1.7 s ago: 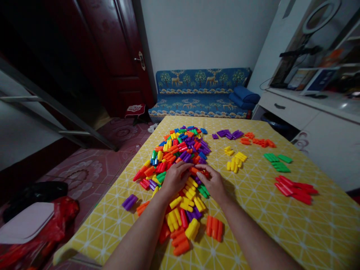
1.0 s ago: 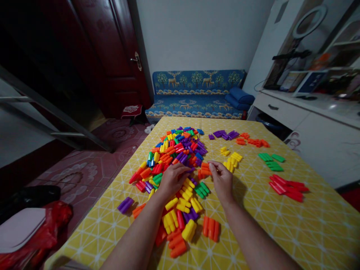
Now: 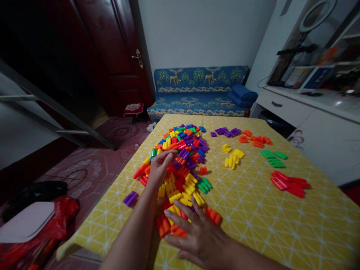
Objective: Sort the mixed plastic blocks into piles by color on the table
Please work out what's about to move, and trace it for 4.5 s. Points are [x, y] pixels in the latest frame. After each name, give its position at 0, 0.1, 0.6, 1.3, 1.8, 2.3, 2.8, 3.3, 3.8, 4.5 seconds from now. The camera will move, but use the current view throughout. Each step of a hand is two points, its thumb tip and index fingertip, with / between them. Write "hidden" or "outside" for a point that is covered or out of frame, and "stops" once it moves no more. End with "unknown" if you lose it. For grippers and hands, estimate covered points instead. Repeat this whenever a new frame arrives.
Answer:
heap of mixed-color blocks: [177, 164] [178, 162] [172, 149] [176, 154] [177, 153] [175, 153] [176, 152] [175, 151] stops
purple plastic block: [131, 199] [131, 199] [131, 199] [131, 199] [147, 187] [149, 182] stops
left hand: [173, 154]/[178, 153] [167, 151]/[173, 151] [180, 158]/[183, 157] [143, 146]/[141, 140] [160, 141]/[159, 136] [142, 195]/[138, 164] [168, 190]/[157, 162] [198, 175]/[195, 158] [197, 174]/[193, 157] [195, 171]/[191, 158]
right hand: [182, 254]/[168, 237] [174, 222]/[167, 212] [177, 168]/[173, 162] [197, 182]/[208, 159] [183, 173]/[191, 151] [184, 173]/[191, 151] [187, 171]/[191, 151] [207, 155]/[206, 148] [192, 139]/[196, 138] [206, 162]/[207, 155]

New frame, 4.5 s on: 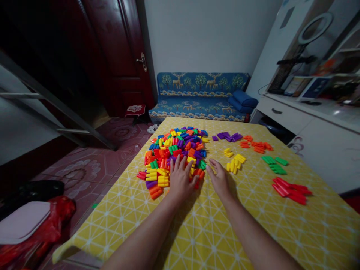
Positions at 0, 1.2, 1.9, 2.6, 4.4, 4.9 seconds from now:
purple plastic block: hidden hidden [200, 165] [210, 160] [232, 145] hidden
left hand: [196, 174]/[193, 161] [196, 167]/[197, 154] [195, 168]/[198, 163] [193, 160]/[197, 158] stops
right hand: [208, 166]/[208, 159] [203, 168]/[201, 165] [202, 169]/[201, 158] [209, 164]/[210, 162] [233, 140]/[234, 146] [212, 136]/[211, 136]

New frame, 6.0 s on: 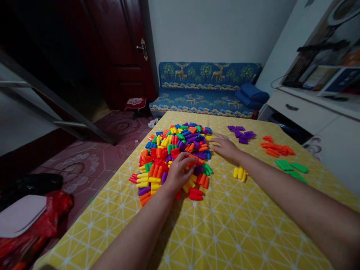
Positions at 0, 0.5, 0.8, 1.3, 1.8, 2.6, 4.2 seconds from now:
orange plastic block: [195, 161] [193, 163] [195, 163] [207, 172] [273, 153] [281, 155] [281, 155]
green plastic block: [208, 170] [208, 170] [208, 170] [208, 170] [208, 170] [207, 170] [288, 167]
pile of yellow blocks: [240, 173] [238, 172] [250, 168] stops
left hand: [194, 165]/[199, 161] [193, 166]/[199, 161] [191, 165]/[196, 156] [200, 173]/[201, 165] [197, 169]/[200, 168] [202, 180]/[200, 168] [200, 176]/[198, 176]
right hand: [213, 146]/[210, 143] [225, 157]/[228, 158] [212, 170]/[209, 160] [204, 174]/[202, 168] [276, 140]/[276, 143] [211, 177]/[208, 176] [273, 164]/[275, 160]

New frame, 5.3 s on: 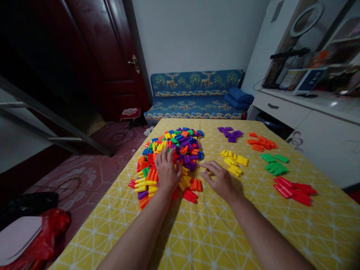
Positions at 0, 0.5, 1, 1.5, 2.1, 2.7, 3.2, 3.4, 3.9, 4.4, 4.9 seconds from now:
yellow plastic block: hidden [185, 168] [188, 169] [195, 172] [200, 169] [238, 157] hidden hidden hidden hidden hidden
green plastic block: hidden hidden [185, 160] [187, 161] [183, 172] [186, 170] [185, 171] hidden hidden hidden [184, 161]
left hand: [178, 161]/[176, 149] [179, 161]/[181, 157] [181, 163]/[187, 158] [182, 162]/[185, 154] [195, 172]/[194, 162] [181, 162]/[184, 158] [187, 174]/[193, 166] [183, 169]/[190, 163] [182, 163]/[184, 159] [181, 167]/[189, 160] [181, 164]/[186, 157]
right hand: [202, 172]/[200, 167] [191, 189]/[185, 172] [189, 188]/[185, 176] [199, 174]/[197, 174] [203, 168]/[204, 163] [236, 157]/[239, 152] [221, 162]/[218, 155] [200, 175]/[193, 163] [205, 171]/[202, 169] stops

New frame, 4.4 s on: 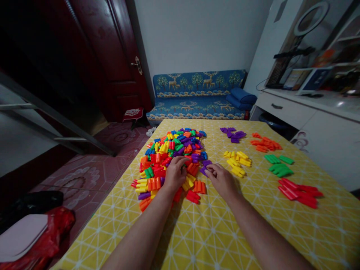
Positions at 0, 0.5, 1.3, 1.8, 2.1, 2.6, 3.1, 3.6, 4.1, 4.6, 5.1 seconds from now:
green plastic block: hidden [186, 161] [190, 163] [192, 164] [199, 170] [261, 152] [264, 161] hidden hidden hidden hidden
pile of green blocks: [279, 165] [279, 165] [279, 165] [279, 165] [279, 165] [274, 164] [271, 163] [278, 160] [285, 162] stops
pile of red blocks: [299, 193] [299, 193] [299, 193] [299, 193] [299, 193] [299, 193] [299, 193] [299, 193] [311, 189] [320, 193] [320, 193]
pile of yellow blocks: [237, 162] [237, 162] [237, 162] [237, 162] [237, 162] [237, 162] [237, 162] [237, 162] [237, 162] [237, 163] [235, 154]
purple plastic block: [205, 170] [205, 170] [204, 172] [205, 175] [205, 176] [205, 179] stops
left hand: [183, 168]/[191, 161] [184, 164]/[189, 158] [188, 164]/[189, 161] [189, 165]/[191, 161] [196, 172]/[197, 167] [194, 170]/[195, 168] stops
right hand: [207, 170]/[205, 169] [206, 171]/[205, 169] [204, 175]/[201, 163] [206, 170]/[203, 166] [200, 173]/[196, 164] [262, 152]/[263, 149] [268, 167]/[265, 158] [277, 163]/[274, 156] [301, 188]/[293, 181] [240, 177]/[240, 162] [230, 157]/[228, 153]

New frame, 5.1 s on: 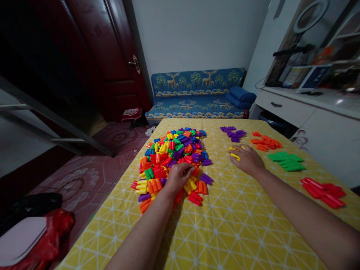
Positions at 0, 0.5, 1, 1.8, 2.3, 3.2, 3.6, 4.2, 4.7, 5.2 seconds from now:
purple plastic block: [207, 162] [207, 162] [196, 156] [195, 157] [209, 150] [226, 136] stops
blue plastic block: hidden hidden hidden [204, 154] [204, 154] [206, 157] [209, 159] [251, 177] [255, 177] [255, 177]
purple plastic block: [206, 179] [206, 179] [206, 176] [205, 170] [207, 171] [207, 171] [207, 171] [207, 171] [207, 171] [208, 177]
right hand: [231, 156]/[228, 152] [216, 167]/[212, 157] [201, 169]/[191, 158] [200, 167]/[195, 162] [213, 154]/[210, 151] [206, 160]/[204, 152] [212, 156]/[210, 160] [255, 171]/[255, 174] [212, 179]/[209, 168] [208, 181]/[203, 170]

